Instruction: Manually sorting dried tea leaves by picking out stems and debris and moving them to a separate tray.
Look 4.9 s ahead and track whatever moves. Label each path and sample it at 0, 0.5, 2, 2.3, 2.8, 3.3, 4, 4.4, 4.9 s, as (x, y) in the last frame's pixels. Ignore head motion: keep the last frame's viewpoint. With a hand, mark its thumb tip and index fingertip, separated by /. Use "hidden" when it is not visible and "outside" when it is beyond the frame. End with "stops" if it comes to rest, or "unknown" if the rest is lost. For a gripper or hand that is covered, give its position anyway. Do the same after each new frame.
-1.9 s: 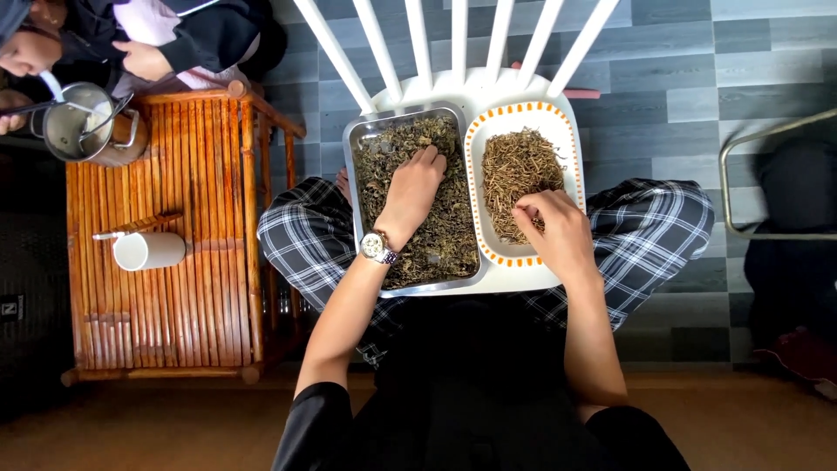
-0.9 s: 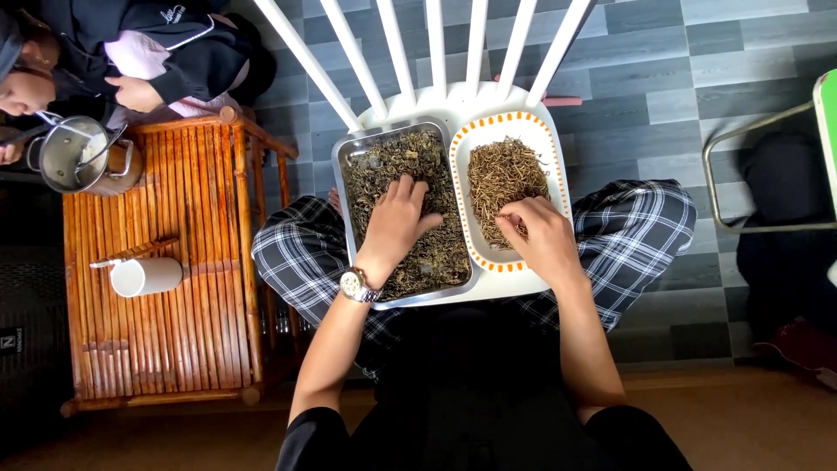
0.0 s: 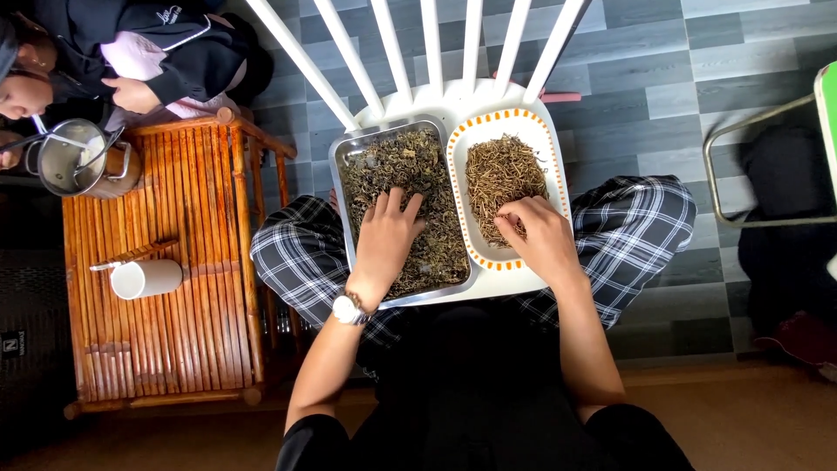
left hand: (422, 222)/(416, 199) (407, 287)/(404, 237) (401, 223)/(396, 209) (403, 218)/(397, 215) (399, 218)/(395, 219) (405, 226)/(401, 222) (430, 231)/(426, 214) (426, 231)/(423, 220) (421, 226)/(414, 222)
right hand: (499, 220)/(501, 215) (496, 222)/(497, 218) (447, 226)/(445, 223) (421, 215)/(424, 211) (418, 222)/(419, 214) (426, 218)/(425, 219) (514, 213)/(514, 212) (501, 215)/(502, 215) (459, 230)/(457, 226)

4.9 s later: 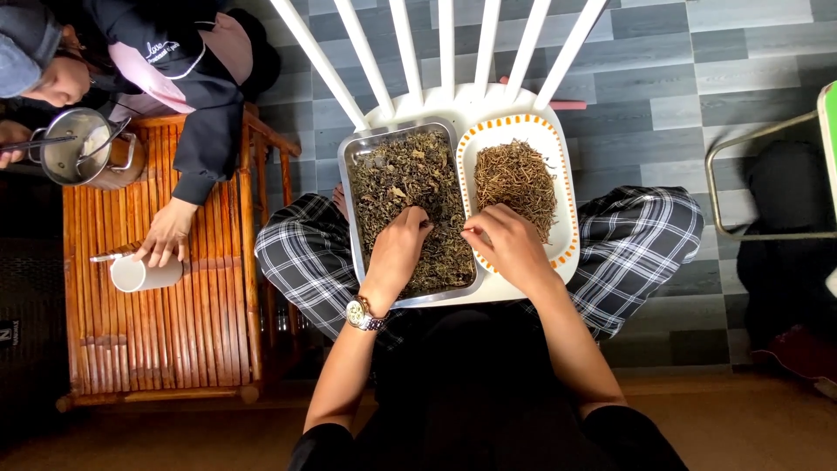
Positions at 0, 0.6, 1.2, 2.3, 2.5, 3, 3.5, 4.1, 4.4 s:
left hand: (429, 227)/(422, 223) (416, 234)/(408, 233) (423, 232)/(405, 236) (425, 234)/(415, 238) (425, 234)/(416, 238) (428, 236)/(419, 238) (445, 232)/(443, 233) (478, 236)/(474, 240) (487, 241)/(479, 245)
right hand: (468, 232)/(467, 228) (458, 227)/(456, 220) (448, 234)/(445, 224) (443, 226)/(442, 230) (443, 229)/(441, 232) (441, 231)/(442, 237) (503, 230)/(503, 239) (501, 233)/(507, 234) (492, 236)/(489, 237)

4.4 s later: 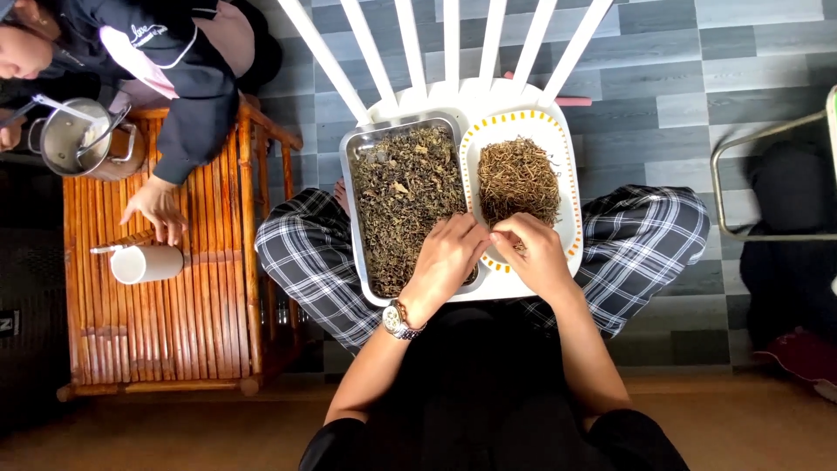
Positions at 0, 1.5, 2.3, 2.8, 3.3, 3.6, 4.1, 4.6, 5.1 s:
left hand: (491, 238)/(482, 242) (417, 177)/(407, 171) (408, 169)/(410, 169) (407, 176)/(405, 167) (401, 173)/(399, 176) (410, 180)/(406, 176) (420, 181)/(410, 174) (412, 179)/(406, 177) (414, 185)/(408, 181)
right hand: (496, 233)/(493, 235) (513, 219)/(512, 216) (507, 205)/(507, 202) (470, 169)/(470, 163) (471, 173)/(473, 165) stops

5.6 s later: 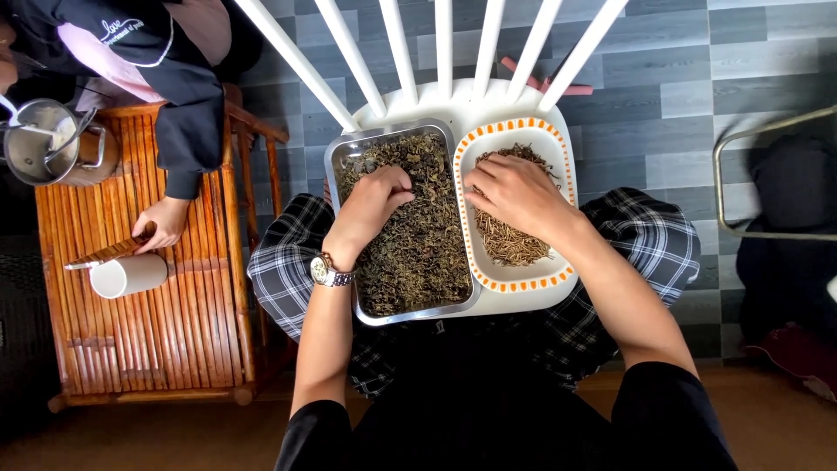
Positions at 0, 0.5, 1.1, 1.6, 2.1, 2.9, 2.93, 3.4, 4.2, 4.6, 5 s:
left hand: (410, 192)/(407, 187) (395, 173)/(399, 179) (393, 175)/(398, 170) (408, 189)/(405, 188) (404, 188)/(402, 190) (432, 200)/(436, 200) (431, 200)/(436, 200) (433, 204)/(435, 203) (425, 189)/(426, 194) (435, 193)/(436, 196) (416, 203)/(411, 195)
right hand: (469, 190)/(471, 183) (469, 192)/(472, 183) (466, 193)/(470, 186) (469, 195)/(470, 183) (470, 194)/(470, 184) (440, 207)/(444, 202) (441, 206)/(444, 202) (444, 202)/(446, 206) (447, 201)/(446, 199) (448, 195)/(448, 190) (488, 186)/(492, 184)

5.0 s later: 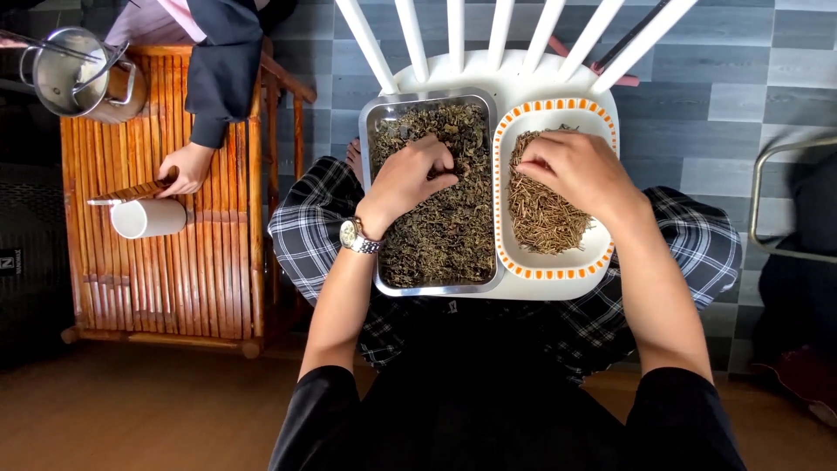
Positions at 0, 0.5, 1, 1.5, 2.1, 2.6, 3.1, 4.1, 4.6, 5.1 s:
dried tea leaf with stem: hidden hidden hidden hidden hidden (455, 152) (475, 176) hidden hidden hidden
left hand: (450, 178)/(446, 169) (453, 181)/(452, 171) (448, 174)/(449, 170) (450, 170)/(443, 171) (451, 174)/(445, 169) (450, 152)/(447, 160) (465, 172)/(466, 173) (448, 169)/(444, 165) (445, 165)/(437, 166) (446, 160)/(442, 160)
right hand: (527, 168)/(532, 166) (498, 176)/(502, 175) (496, 176)/(500, 174) (499, 175)/(502, 173) (496, 178)/(498, 175) (498, 177)/(503, 174) (485, 179)/(485, 172) (496, 176)/(495, 170) (495, 177)/(495, 170) (443, 261)/(413, 221)

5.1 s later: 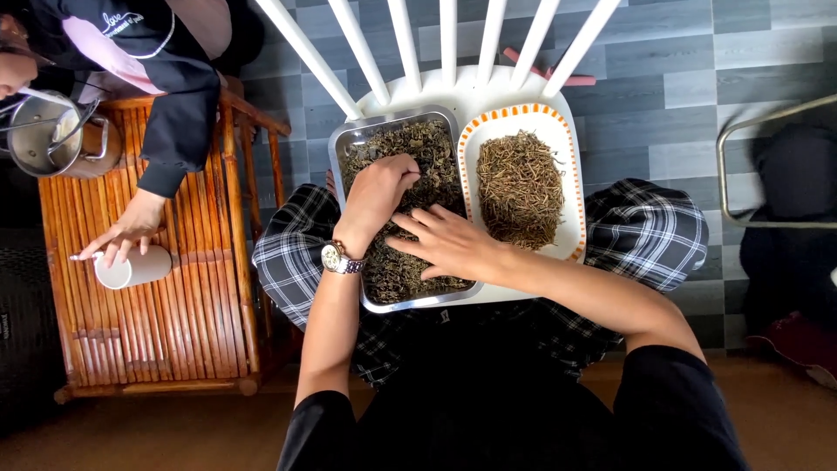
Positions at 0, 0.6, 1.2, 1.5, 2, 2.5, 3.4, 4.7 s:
left hand: (415, 176)/(411, 177) (403, 159)/(404, 160) (397, 151)/(397, 154) (395, 150)/(393, 152) (386, 155)/(382, 153) (382, 156)/(376, 156) (391, 152)/(386, 149) (395, 179)/(391, 176)
right hand: (425, 273)/(391, 237) (425, 231)/(417, 216) (410, 242)/(392, 222) (422, 220)/(405, 217) (423, 226)/(422, 222) (401, 240)/(401, 238) (398, 240)/(393, 238) (502, 207)/(503, 208)

